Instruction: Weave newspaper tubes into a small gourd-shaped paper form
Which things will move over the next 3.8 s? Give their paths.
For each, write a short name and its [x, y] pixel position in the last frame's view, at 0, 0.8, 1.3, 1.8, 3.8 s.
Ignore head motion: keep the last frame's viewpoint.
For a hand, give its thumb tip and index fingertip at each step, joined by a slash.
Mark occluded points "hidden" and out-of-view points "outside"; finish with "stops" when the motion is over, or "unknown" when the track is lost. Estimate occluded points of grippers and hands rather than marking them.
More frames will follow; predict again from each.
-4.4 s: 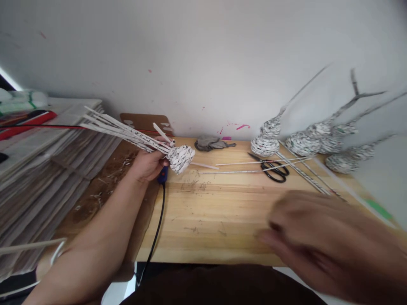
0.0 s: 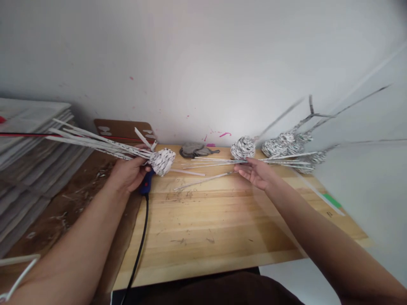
finished woven paper gourd: [244, 148] [244, 148] [236, 142] [258, 143] [255, 145]
bundle of newspaper tubes: [248, 164] [236, 166] [233, 166] [233, 166] hidden
right hand: [245, 158]/[242, 158] [233, 155]/[237, 158] [232, 147]/[242, 140] [254, 147]/[266, 145] unknown

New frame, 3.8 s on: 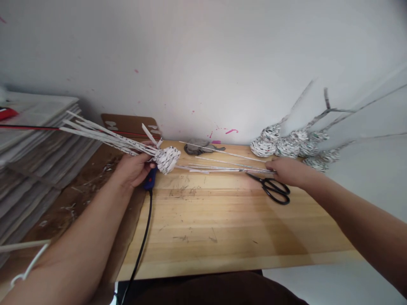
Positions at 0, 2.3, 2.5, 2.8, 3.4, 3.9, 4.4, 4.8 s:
unfinished woven paper gourd with spokes: hidden [154, 149] [151, 149] [147, 151] [164, 158] [173, 167] stops
blue hot glue gun: [150, 178] [150, 167] [149, 170] [148, 187] [225, 161] [214, 169] stops

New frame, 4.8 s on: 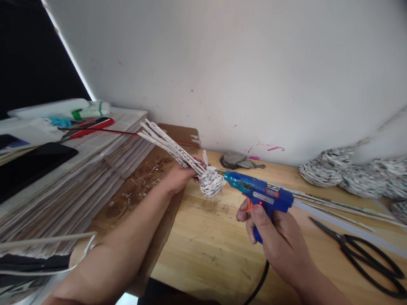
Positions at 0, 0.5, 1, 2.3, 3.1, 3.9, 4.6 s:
right hand: [251, 205]/[242, 217] [250, 205]/[243, 215] [251, 206]/[244, 218] [248, 208]/[250, 229] [247, 208]/[253, 229] [249, 207]/[254, 223] [245, 214]/[256, 232]

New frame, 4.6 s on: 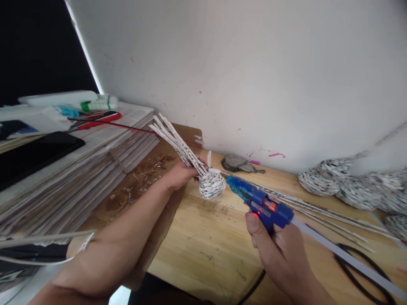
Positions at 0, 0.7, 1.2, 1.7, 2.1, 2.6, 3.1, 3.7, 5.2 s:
unfinished woven paper gourd with spokes: [211, 183] [208, 181] [189, 150] [191, 152] [193, 155] [203, 168] [205, 168] [206, 170] [210, 176]
blue hot glue gun: [263, 205] [254, 208] [248, 189] [200, 180] [201, 192] stops
rolled newspaper tube: hidden hidden hidden hidden hidden hidden hidden [291, 200] [338, 207]
left hand: [211, 171]/[208, 170] [209, 168]/[206, 166] [184, 140]/[181, 135] [183, 142]/[179, 138] [188, 147]/[183, 139] [202, 157]/[197, 152] [201, 158]/[197, 151] [204, 160]/[198, 155] [208, 165]/[204, 163]
right hand: [246, 216]/[255, 234] [242, 215]/[250, 224] [251, 186]/[236, 198] [206, 173]/[192, 183] [193, 206]/[188, 208] unknown

